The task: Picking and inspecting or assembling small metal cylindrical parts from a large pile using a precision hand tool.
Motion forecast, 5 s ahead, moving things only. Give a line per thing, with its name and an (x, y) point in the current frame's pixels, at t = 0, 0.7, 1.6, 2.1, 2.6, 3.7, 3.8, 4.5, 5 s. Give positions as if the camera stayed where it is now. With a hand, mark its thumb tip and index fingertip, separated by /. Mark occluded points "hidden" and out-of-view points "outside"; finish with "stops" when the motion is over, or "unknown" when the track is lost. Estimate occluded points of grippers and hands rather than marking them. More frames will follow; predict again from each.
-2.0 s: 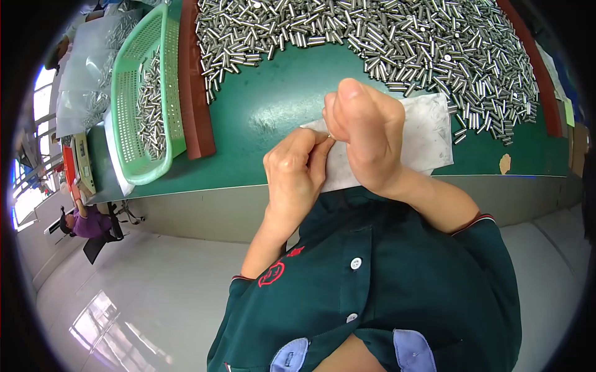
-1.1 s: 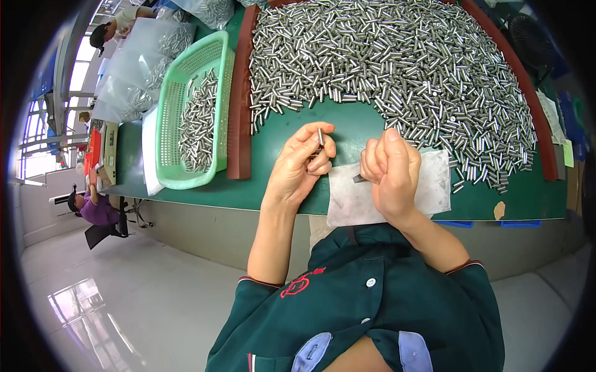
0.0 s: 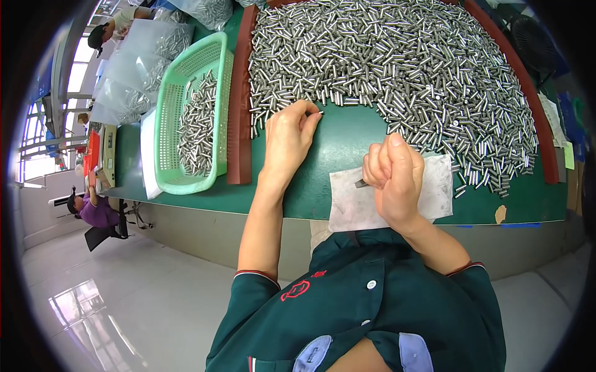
small steel cylinder: (319, 113) (322, 119) (321, 126) (321, 125) (350, 185) (350, 185) (351, 185) (327, 174) (308, 164)
left hand: (316, 116)/(309, 116) (316, 121)/(321, 116) (316, 125)/(320, 120) (315, 125)/(324, 124) (342, 187)/(340, 184) (346, 189)/(341, 189) (346, 189)/(341, 189) (344, 188)/(342, 187) (296, 159)/(307, 167)
right hand: (391, 138)/(390, 175) (391, 138)/(390, 175) (392, 136)/(391, 172) (393, 136)/(391, 174) (392, 132)/(393, 171) (403, 136)/(399, 174) (404, 136)/(398, 173) (376, 154)/(371, 185) (389, 144)/(383, 178)

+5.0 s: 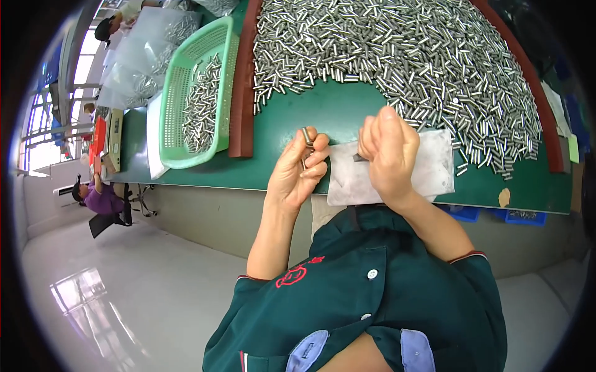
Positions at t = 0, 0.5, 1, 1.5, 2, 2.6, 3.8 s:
left hand: (295, 131)/(306, 138) (218, 119)/(237, 115) (283, 85)/(267, 96) (296, 96)/(285, 96) (294, 99)/(290, 93) (287, 99)/(292, 87) (322, 91)/(334, 89)

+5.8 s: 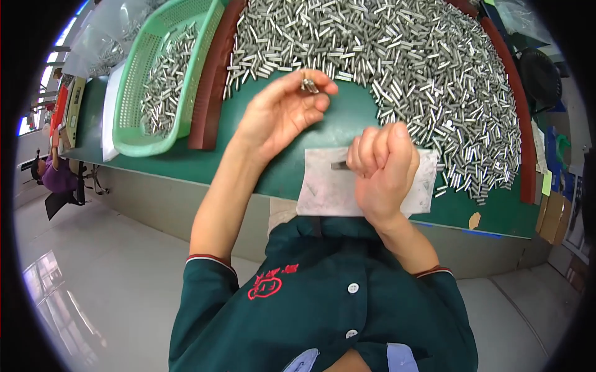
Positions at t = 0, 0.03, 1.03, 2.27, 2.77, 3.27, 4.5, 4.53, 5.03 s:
handful of steel cylinders: (309, 86) (304, 90) (328, 163) (326, 163) (312, 141) hidden (301, 92) (300, 95) (322, 164)
left hand: (292, 74)/(321, 80) (290, 75)/(317, 83) (319, 168)/(315, 169) (316, 167)/(312, 167) (305, 136)/(316, 133) (294, 84)/(281, 87) (312, 97)/(313, 93) (313, 100)/(313, 97) (322, 169)/(317, 162)
right hand: (398, 122)/(381, 159) (398, 121)/(381, 159) (411, 124)/(390, 162) (385, 120)/(373, 159) (385, 127)/(376, 164) (390, 130)/(375, 167) (390, 131)/(376, 166) (391, 130)/(377, 164) (393, 125)/(382, 162)

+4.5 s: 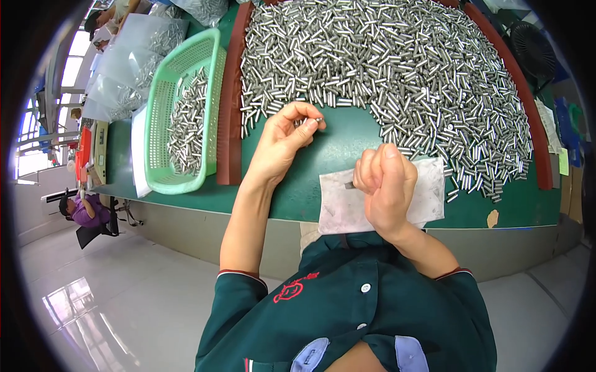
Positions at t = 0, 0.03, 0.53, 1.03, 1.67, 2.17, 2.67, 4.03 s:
handful of steel cylinders: (305, 122) (305, 124) (335, 184) (340, 183) (341, 183) (318, 167) (321, 169) (280, 123)
left hand: (315, 124)/(316, 121) (317, 127)/(317, 124) (336, 189)/(330, 183) (334, 187)/(328, 189) (335, 189)/(329, 187) (321, 171)/(328, 160) (333, 177)/(330, 166) (300, 117)/(301, 116)
right hand: (386, 147)/(380, 182) (388, 146)/(380, 180) (389, 140)/(385, 177) (405, 139)/(390, 174) (377, 155)/(369, 186) (385, 148)/(379, 182) (384, 145)/(379, 180) (388, 148)/(380, 182)

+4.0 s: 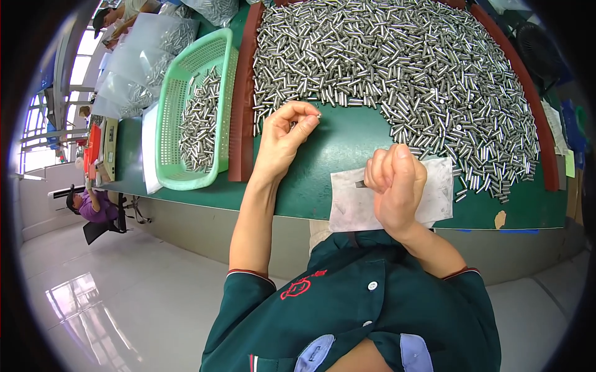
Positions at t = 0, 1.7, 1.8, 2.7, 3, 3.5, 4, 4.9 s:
left hand: (314, 119)/(314, 117) (313, 111)/(308, 109) (316, 112)/(310, 107) outside outside outside (179, 95)/(179, 84) (281, 115)/(284, 105)
right hand: (399, 149)/(391, 182) (397, 149)/(393, 182) (396, 150)/(393, 183) (379, 168)/(374, 193) (374, 163)/(370, 186) (380, 166)/(374, 191) (394, 153)/(389, 186) unknown

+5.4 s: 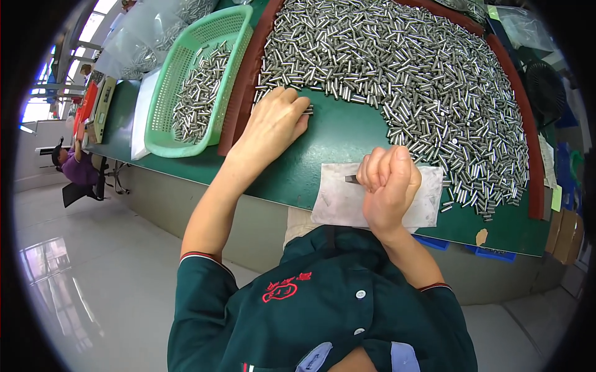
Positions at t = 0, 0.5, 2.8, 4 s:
handful of steel cylinders: (307, 110) hidden hidden (336, 161)
right hand: (399, 149)/(385, 181) (399, 151)/(384, 184) (411, 144)/(394, 178) (396, 146)/(381, 179)

